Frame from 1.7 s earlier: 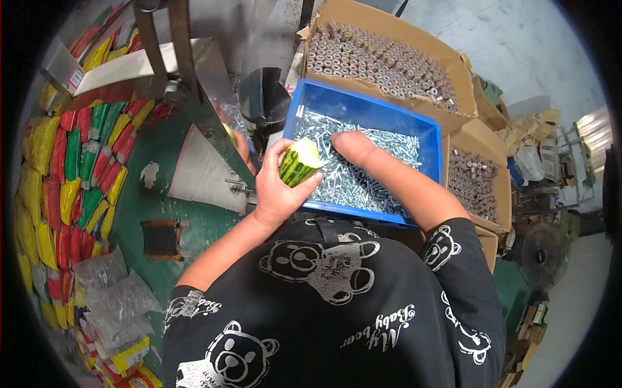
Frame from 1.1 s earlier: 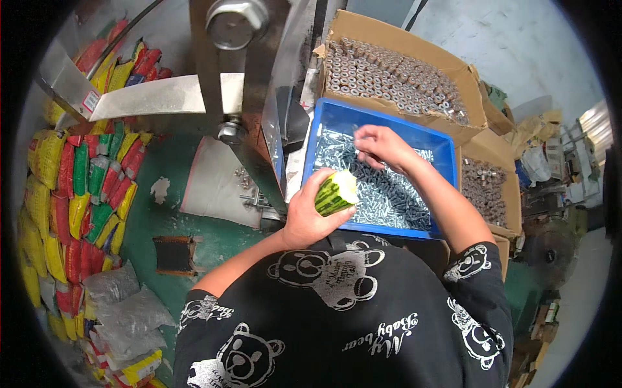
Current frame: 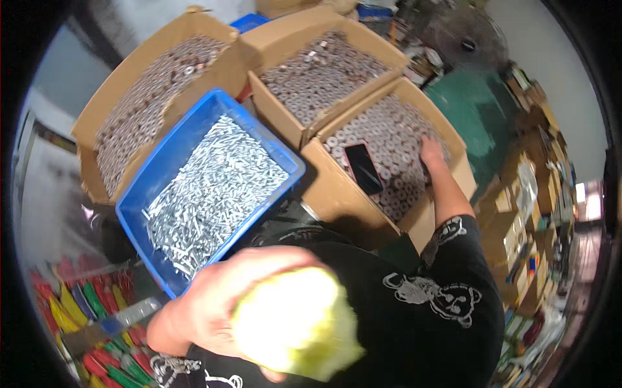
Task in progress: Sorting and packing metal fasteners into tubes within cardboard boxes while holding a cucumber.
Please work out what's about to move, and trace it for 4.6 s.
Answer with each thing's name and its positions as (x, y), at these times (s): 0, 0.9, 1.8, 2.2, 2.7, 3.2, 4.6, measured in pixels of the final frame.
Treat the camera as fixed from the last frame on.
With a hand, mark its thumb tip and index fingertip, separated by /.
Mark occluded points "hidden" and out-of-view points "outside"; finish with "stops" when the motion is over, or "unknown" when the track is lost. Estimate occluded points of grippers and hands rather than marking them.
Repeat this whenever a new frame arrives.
partly eaten green cucumber: (295, 323) (289, 281) (173, 266) (177, 256) (175, 258) (175, 259) (162, 260)
left hand: outside/(295, 261) (298, 379)/(321, 242) (192, 271)/(163, 262) (191, 259)/(168, 253) (191, 263)/(164, 257) (190, 260)/(164, 255) (176, 259)/(154, 257)
right hand: (420, 142)/(419, 134) (349, 65)/(348, 64) (152, 86)/(155, 87) (100, 148)/(102, 145) (108, 147)/(108, 144) (117, 135)/(119, 132) (140, 201)/(138, 200)

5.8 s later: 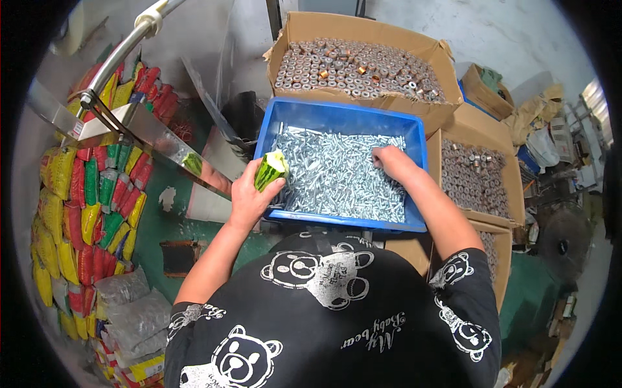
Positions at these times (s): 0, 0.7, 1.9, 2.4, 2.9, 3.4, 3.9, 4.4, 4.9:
partly eaten green cucumber: (271, 170) (278, 172) (278, 177) (236, 160) (242, 162) (240, 167) (260, 176) (266, 174) (275, 177)
left hand: (283, 180)/(266, 161) (288, 185)/(273, 163) (291, 189)/(275, 165) (243, 167)/(234, 151) (246, 168)/(235, 152) (244, 174)/(233, 156) (272, 187)/(253, 167) (278, 185)/(260, 165) (287, 188)/(270, 165)
right hand: (378, 164)/(379, 162) (327, 136)/(329, 137) (263, 109)/(262, 112) (459, 199)/(453, 193) (481, 287)/(488, 283) (511, 241)/(509, 238) (491, 190)/(490, 191) (492, 177)/(491, 179) (382, 73)/(370, 67)

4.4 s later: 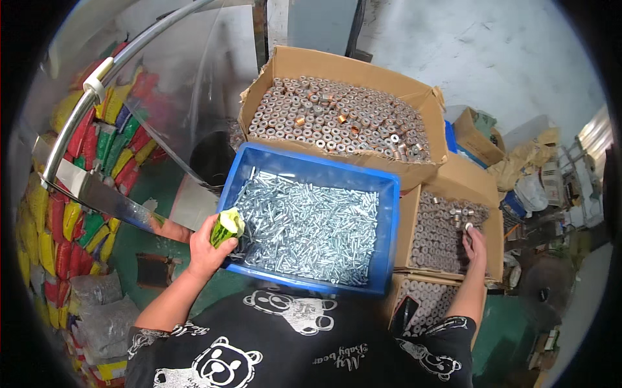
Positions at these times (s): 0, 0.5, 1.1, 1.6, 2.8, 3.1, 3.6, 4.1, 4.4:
partly eaten green cucumber: (227, 227) (235, 232) (239, 232) (241, 229) (228, 219) (230, 225) (234, 231) (237, 235) (238, 234)
left hand: (237, 240)/(223, 216) (246, 245)/(231, 219) (249, 249)/(236, 219) (251, 244)/(236, 218) (238, 232)/(224, 210) (241, 238)/(226, 213) (245, 246)/(233, 219) (247, 252)/(237, 222) (248, 252)/(236, 220)
right hand: (469, 230)/(468, 232) (361, 124)/(350, 116) (343, 119)/(339, 114) (224, 140)/(226, 137) (344, 221)/(342, 220) (340, 231)/(340, 223) (309, 185)/(309, 189) (277, 184)/(284, 193) (240, 157)/(242, 155)

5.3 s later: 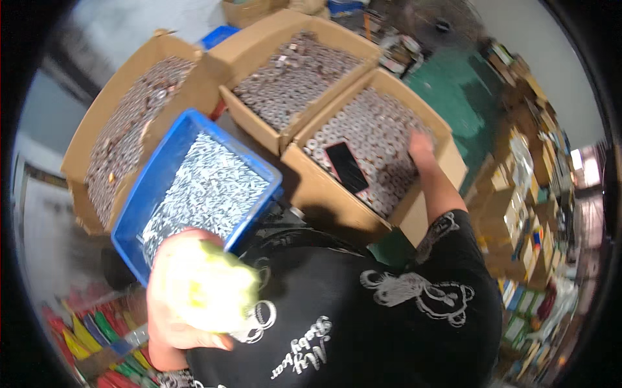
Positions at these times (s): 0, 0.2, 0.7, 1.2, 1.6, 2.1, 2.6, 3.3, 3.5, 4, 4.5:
partly eaten green cucumber: (216, 289) (257, 319) (219, 285) (155, 315) (178, 350) (139, 275) (170, 274) (165, 283) (166, 281) (163, 281) (161, 284)
copper-colored metal sleeve: (111, 178) (111, 178) (111, 178) (111, 178) (111, 178) (111, 178) (111, 178) (111, 178) (111, 178) (101, 181) (93, 237)
left hand: (229, 356)/(194, 235) outside/(247, 256) (223, 379)/(222, 215) outside/(187, 259) outside/(191, 306) (128, 307)/(153, 261) (183, 277)/(161, 269) (176, 285)/(156, 278) (176, 284)/(157, 275) (174, 285)/(155, 275) (171, 285)/(154, 276)
right hand: (415, 138)/(412, 133) (414, 133)/(413, 129) (384, 93)/(380, 92) (258, 88)/(251, 84) (258, 81)/(261, 79) (260, 93)/(255, 83) (269, 76)/(268, 70) (117, 150)/(122, 141) (117, 151)/(123, 140) (108, 174)/(108, 167) (100, 226)/(97, 219)

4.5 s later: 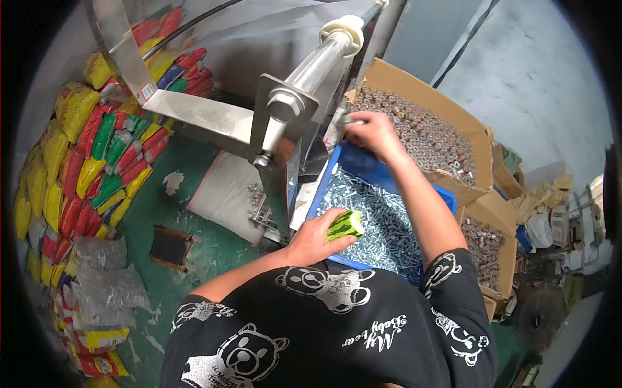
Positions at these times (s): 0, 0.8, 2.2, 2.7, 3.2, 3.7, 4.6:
partly eaten green cucumber: (345, 225) (338, 216) (338, 222) (338, 227) (307, 195) (310, 199) (313, 213)
left hand: (355, 240)/(344, 213) (347, 227)/(332, 201) (345, 238)/(337, 208) (343, 239)/(335, 210) (313, 205)/(305, 176) (323, 212)/(314, 185) (324, 227)/(313, 197)
right hand: (351, 127)/(352, 119) (394, 244)/(387, 229) (387, 223)/(390, 222) (358, 158)/(355, 147) (467, 307)/(469, 301) (463, 327)/(468, 326) (468, 235)/(467, 236)

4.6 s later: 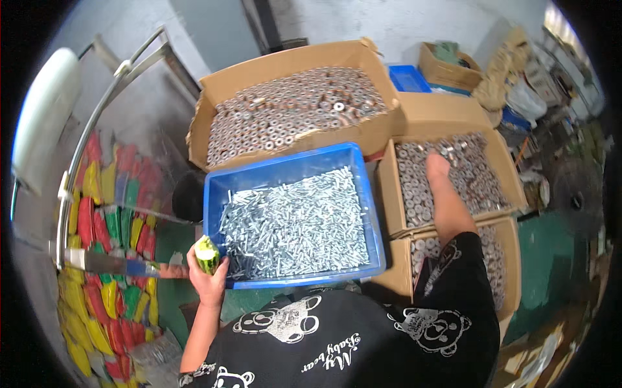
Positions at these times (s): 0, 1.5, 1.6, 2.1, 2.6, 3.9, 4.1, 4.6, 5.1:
partly eaten green cucumber: (206, 255) (217, 252) (214, 253) (209, 250) (207, 252) (216, 256) (216, 255) (221, 251) (224, 251)
left hand: (224, 260)/(198, 243) (236, 260)/(208, 241) (231, 259)/(203, 243) (227, 253)/(199, 241) (225, 254)/(198, 241) (231, 261)/(207, 242) (230, 261)/(206, 241) (234, 262)/(211, 240) (238, 262)/(214, 240)
right hand: (430, 157)/(432, 158) (204, 181)/(205, 170) (240, 193)/(236, 181) (317, 222)/(311, 213) (304, 203)/(305, 202) (345, 171)/(348, 171) (327, 178)/(330, 175) (282, 195)/(292, 190) (198, 185)/(202, 175)

